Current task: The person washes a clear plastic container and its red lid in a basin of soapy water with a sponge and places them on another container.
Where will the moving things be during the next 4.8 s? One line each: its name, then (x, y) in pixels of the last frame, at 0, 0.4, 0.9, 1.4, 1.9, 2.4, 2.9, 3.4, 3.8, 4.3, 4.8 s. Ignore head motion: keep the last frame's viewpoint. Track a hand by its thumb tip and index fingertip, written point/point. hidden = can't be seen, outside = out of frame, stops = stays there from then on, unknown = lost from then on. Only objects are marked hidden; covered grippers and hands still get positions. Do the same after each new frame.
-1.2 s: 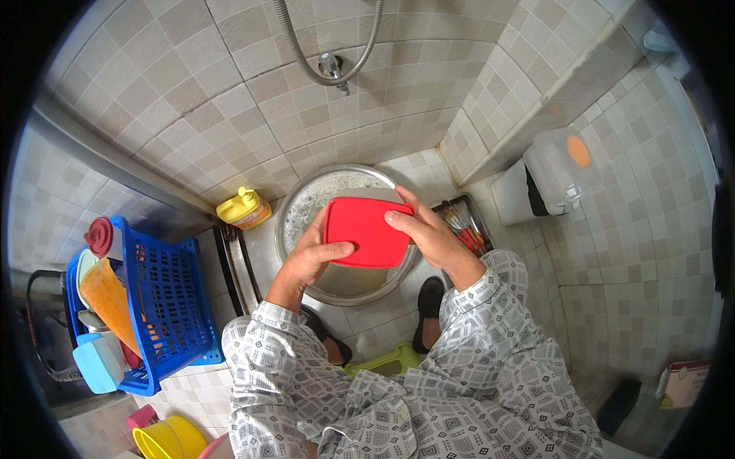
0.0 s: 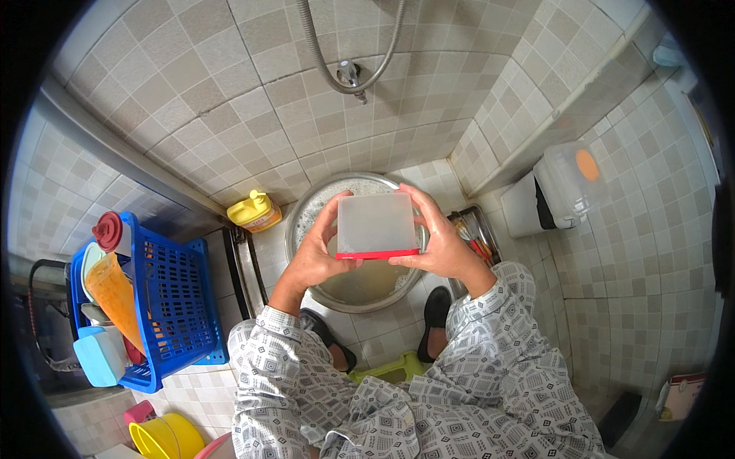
small clear container with red lid: (377, 226) (371, 226) (393, 220) (509, 193) (541, 191) (527, 231) (542, 229) (542, 229) (547, 226) (565, 210) (578, 178)
large clear plastic box lid: (578, 182) (578, 182) (578, 182) (591, 177) (591, 178) (592, 177) (589, 174) (592, 174) (592, 174) (599, 169) (606, 162)
left hand: (364, 262)/(351, 196) (348, 234)/(343, 215) (362, 224)/(365, 220) (480, 189)/(471, 190) (523, 185)/(510, 191) (522, 239)/(547, 201) (530, 242)/(559, 208) (529, 240)/(555, 204) (537, 229)/(549, 193) (555, 191)/(543, 181) (568, 160)/(556, 165)
right hand: (394, 260)/(407, 184) (457, 207)/(474, 172) (569, 213)/(558, 217) (569, 210)/(561, 212) (568, 210)/(561, 212) (568, 210)/(566, 216) (566, 209)/(565, 216) (574, 210)/(572, 217) (579, 205)/(574, 213) (596, 193)/(591, 199) (609, 183)/(606, 189)

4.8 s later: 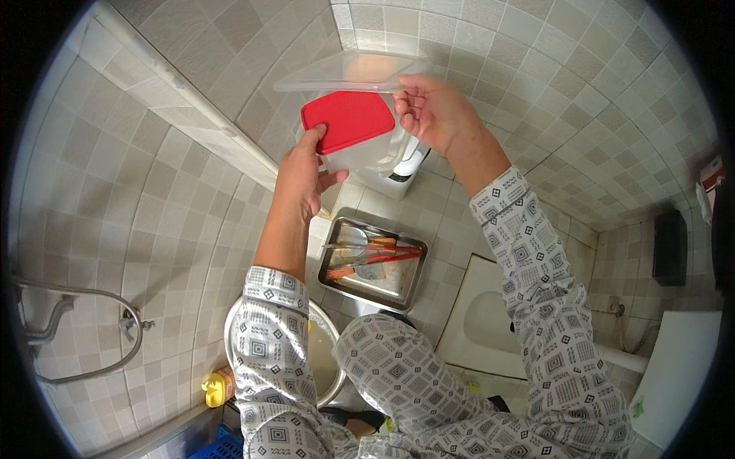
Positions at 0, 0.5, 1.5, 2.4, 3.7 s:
small clear container with red lid: (350, 130) (369, 125) (379, 119) stops
large clear plastic box lid: (354, 72) (346, 73) (369, 99) (377, 99) (385, 82)
left hand: (321, 126)/(329, 133) (353, 104)/(340, 122) (288, 367)/(283, 360) (277, 424)/(272, 419) (266, 432)/(259, 427)
right hand: (400, 77)/(404, 87) (399, 77)/(404, 90) (402, 147)/(409, 151) (386, 148)/(375, 125) (410, 119)/(407, 98)

